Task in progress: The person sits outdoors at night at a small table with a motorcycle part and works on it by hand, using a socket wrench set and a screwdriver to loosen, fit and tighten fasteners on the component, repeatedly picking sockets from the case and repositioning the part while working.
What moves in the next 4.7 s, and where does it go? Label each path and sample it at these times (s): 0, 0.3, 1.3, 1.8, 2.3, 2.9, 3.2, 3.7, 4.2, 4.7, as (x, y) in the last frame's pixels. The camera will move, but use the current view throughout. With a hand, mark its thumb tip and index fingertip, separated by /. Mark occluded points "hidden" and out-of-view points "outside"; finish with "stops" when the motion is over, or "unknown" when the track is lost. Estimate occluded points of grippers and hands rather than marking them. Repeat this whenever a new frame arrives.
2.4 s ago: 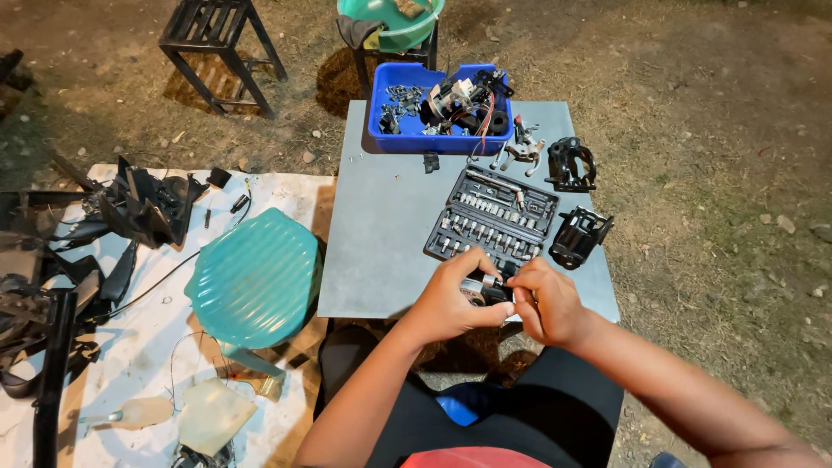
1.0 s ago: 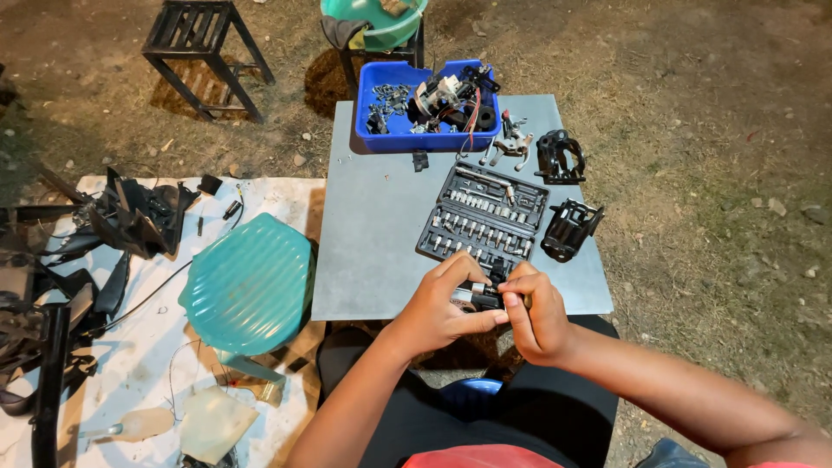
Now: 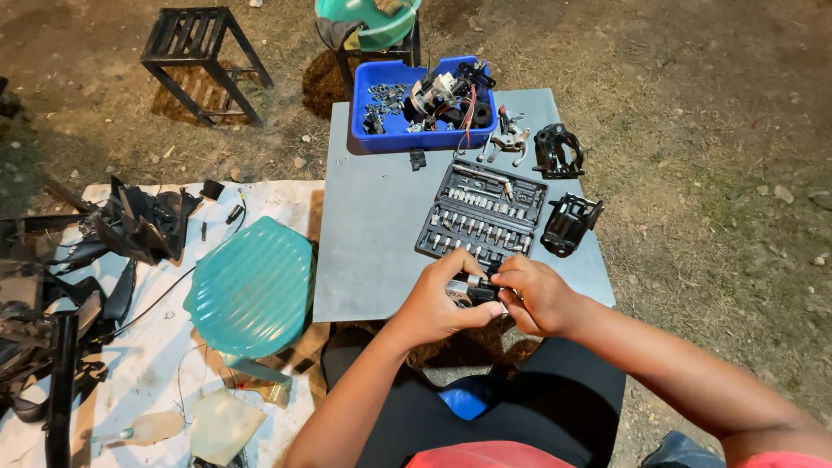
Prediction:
small black and silver motorcycle part: (474, 291) (464, 304) (424, 335) (436, 328) (444, 329) (439, 332) (436, 303) (395, 273) (379, 289) (378, 291)
ratchet wrench with red and black handle: (511, 296) (504, 313) hidden hidden (466, 320) (465, 323) (465, 296) (421, 252) (405, 266) (403, 271)
left hand: (494, 311)/(473, 283) (483, 322)/(461, 298) (442, 345)/(422, 330) (452, 327)/(453, 319) (446, 322)/(451, 319) (442, 325)/(446, 319) (449, 301)/(451, 300) (403, 269)/(394, 266) (389, 287)/(375, 283) (399, 298)/(376, 285)
right hand: (504, 292)/(499, 280) (495, 320)/(496, 296) (442, 333)/(426, 297) (460, 345)/(441, 289) (462, 339)/(445, 296) (457, 337)/(454, 309) (462, 307)/(459, 279) (418, 256)/(412, 241) (396, 272)/(391, 263) (395, 276)/(390, 268)

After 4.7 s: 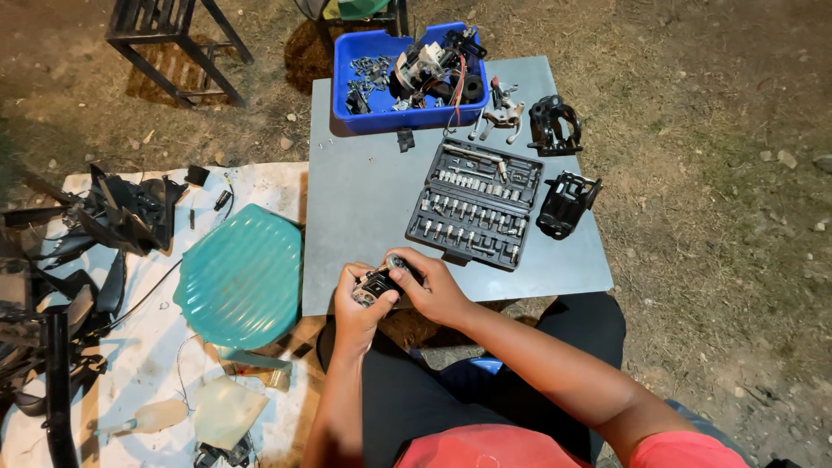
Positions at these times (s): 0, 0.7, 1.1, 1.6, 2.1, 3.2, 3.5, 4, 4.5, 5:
small black and silver motorcycle part: (374, 286) (387, 287) (410, 304) (446, 334) (454, 326) (447, 304) (449, 302) (451, 305) (443, 297) (456, 304)
ratchet wrench with red and black handle: (399, 265) (416, 266) (434, 287) (470, 318) (481, 308) (485, 302) (486, 301) (489, 303) (481, 296) (494, 296)
left hand: (396, 293)/(372, 280) (407, 294)/(386, 277) (422, 304)/(411, 281) (450, 322)/(454, 311) (463, 320)/(456, 306) (469, 316)/(443, 293) (468, 316)/(444, 291) (466, 319)/(454, 297) (463, 309)/(436, 285) (473, 316)/(459, 294)
right hand: (391, 272)/(386, 262) (408, 271)/(402, 266) (429, 296)/(428, 280) (470, 332)/(483, 308) (478, 328)/(492, 305) (477, 307)/(479, 318) (488, 301)/(487, 313) (487, 329)/(497, 301) (474, 300)/(477, 312) (489, 306)/(481, 280)

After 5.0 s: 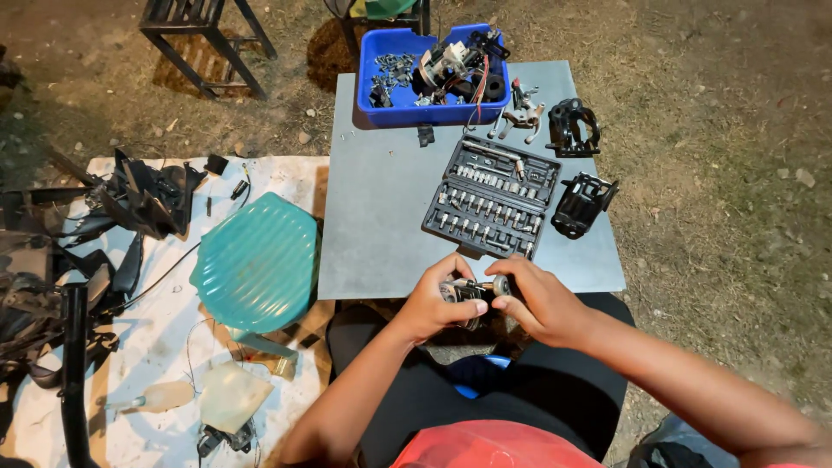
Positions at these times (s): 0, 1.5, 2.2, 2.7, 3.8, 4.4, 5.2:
small black and silver motorcycle part: (465, 294) (452, 254) (459, 267) (460, 272) (464, 276) stops
ratchet wrench with red and black handle: (503, 287) (530, 243) (509, 234) (510, 244) (493, 270) (495, 271) (518, 245)
left hand: (481, 306)/(468, 284) (454, 250)/(438, 240) (471, 268)/(454, 253) (473, 273)/(455, 258) (477, 279)/(463, 262) (478, 281)/(464, 262) (479, 286)/(464, 265)
right hand: (498, 297)/(492, 271) (522, 216)/(523, 216) (506, 213)/(511, 214) (500, 227)/(485, 211) (492, 280)/(483, 259) (493, 282)/(485, 260) (497, 286)/(486, 267)

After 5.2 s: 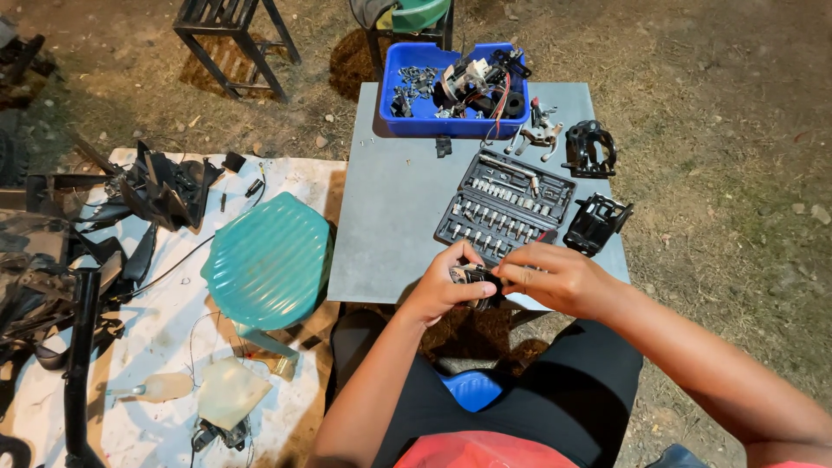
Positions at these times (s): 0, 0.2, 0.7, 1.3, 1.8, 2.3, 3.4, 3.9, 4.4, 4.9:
small black and silver motorcycle part: (476, 282) (472, 285) (472, 286) (469, 278) (465, 272) (453, 260) (408, 221) (400, 223) stops
ratchet wrench with red and black handle: (532, 251) (528, 240) (505, 288) (504, 280) (504, 289) (526, 279) (534, 243) (531, 251) (554, 238) hidden
small chrome bit socket: hidden hidden hidden (490, 272) (487, 268) hidden (523, 213) (512, 223) (475, 219) (466, 219)
left hand: (490, 290)/(476, 269) (488, 299)/(475, 277) (490, 302)/(469, 276) (489, 293)/(465, 266) (486, 288)/(458, 260) (478, 269)/(449, 247) (425, 228)/(407, 211) (510, 236)/(506, 222) (480, 218)/(475, 216) (483, 222)/(479, 220)
right hand: (508, 290)/(499, 270) (525, 296)/(497, 283) (504, 298)/(499, 274) (501, 293)/(494, 269) (498, 281)/(491, 265) (520, 233)/(507, 235) (543, 211)/(520, 199) (539, 221)/(513, 209) (567, 198)/(544, 188) (505, 225)/(515, 216)

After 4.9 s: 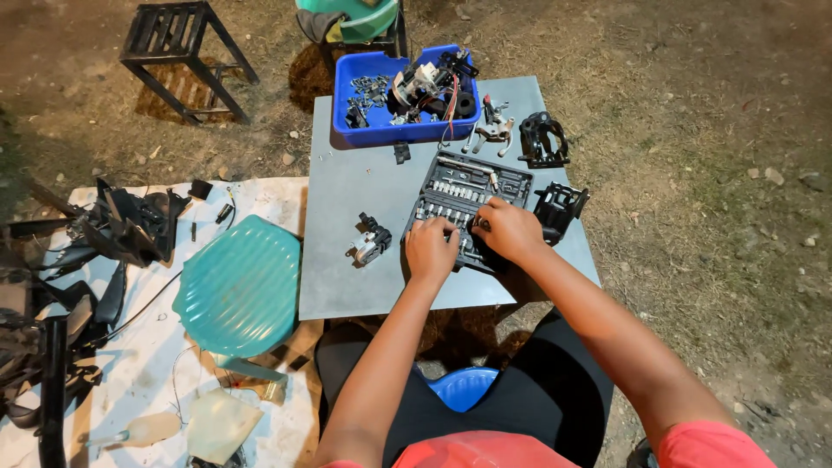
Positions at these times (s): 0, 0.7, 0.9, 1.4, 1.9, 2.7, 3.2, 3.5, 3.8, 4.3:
small chrome bit socket: hidden hidden hidden hidden hidden hidden hidden (483, 199) (468, 239) (466, 253)
left hand: (454, 231)/(450, 230) (435, 223)/(431, 223) (436, 235)/(436, 227) (443, 243)/(440, 231) (445, 246)/(440, 232) (446, 246)/(441, 232) (446, 245)/(441, 232) (446, 245)/(441, 232) (461, 248)/(454, 229) (465, 260)/(463, 247)
right hand: (476, 232)/(485, 222) (468, 237)/(482, 221) (475, 239)/(485, 225) (481, 239)/(479, 221) (485, 242)/(473, 231) (484, 220)/(481, 211) (486, 222)/(479, 216) (487, 202)/(491, 196) (476, 244)/(474, 237) (475, 261)/(473, 250)

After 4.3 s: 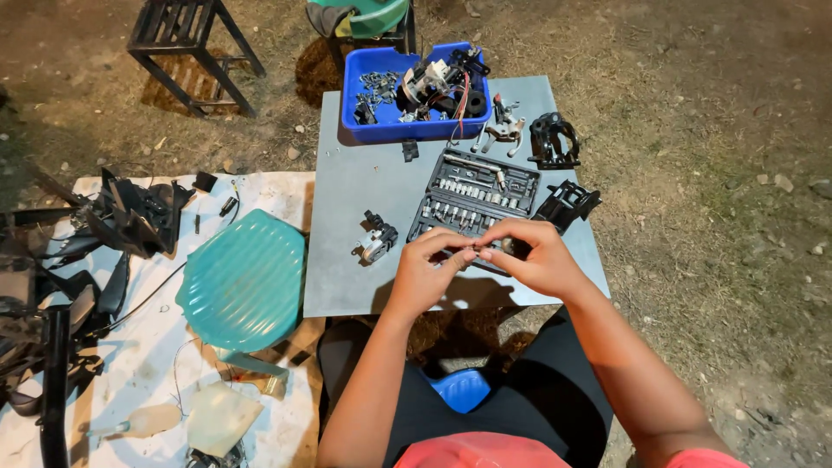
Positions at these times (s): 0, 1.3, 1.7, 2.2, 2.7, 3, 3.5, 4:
ratchet wrench with red and black handle: hidden (501, 270) (501, 276) (502, 276) (501, 279) (498, 279) (487, 257) (483, 245)
small chrome bit socket: (474, 247) (465, 235) (478, 245) (484, 249) (483, 251) (482, 250) (473, 246) (467, 230)
left hand: (473, 254)/(472, 241) (454, 236)/(454, 232) (469, 246)/(471, 239) (473, 247)/(475, 242) (475, 253)/(474, 246) (476, 253)/(475, 244) (459, 244)/(462, 240) (410, 229)/(377, 209)
right hand: (483, 255)/(482, 244) (497, 247)/(490, 231) (504, 248)/(493, 239) (507, 248)/(499, 243) (508, 247)/(495, 242) (504, 245)/(493, 242) (492, 240)/(482, 258) (479, 229)/(464, 238)

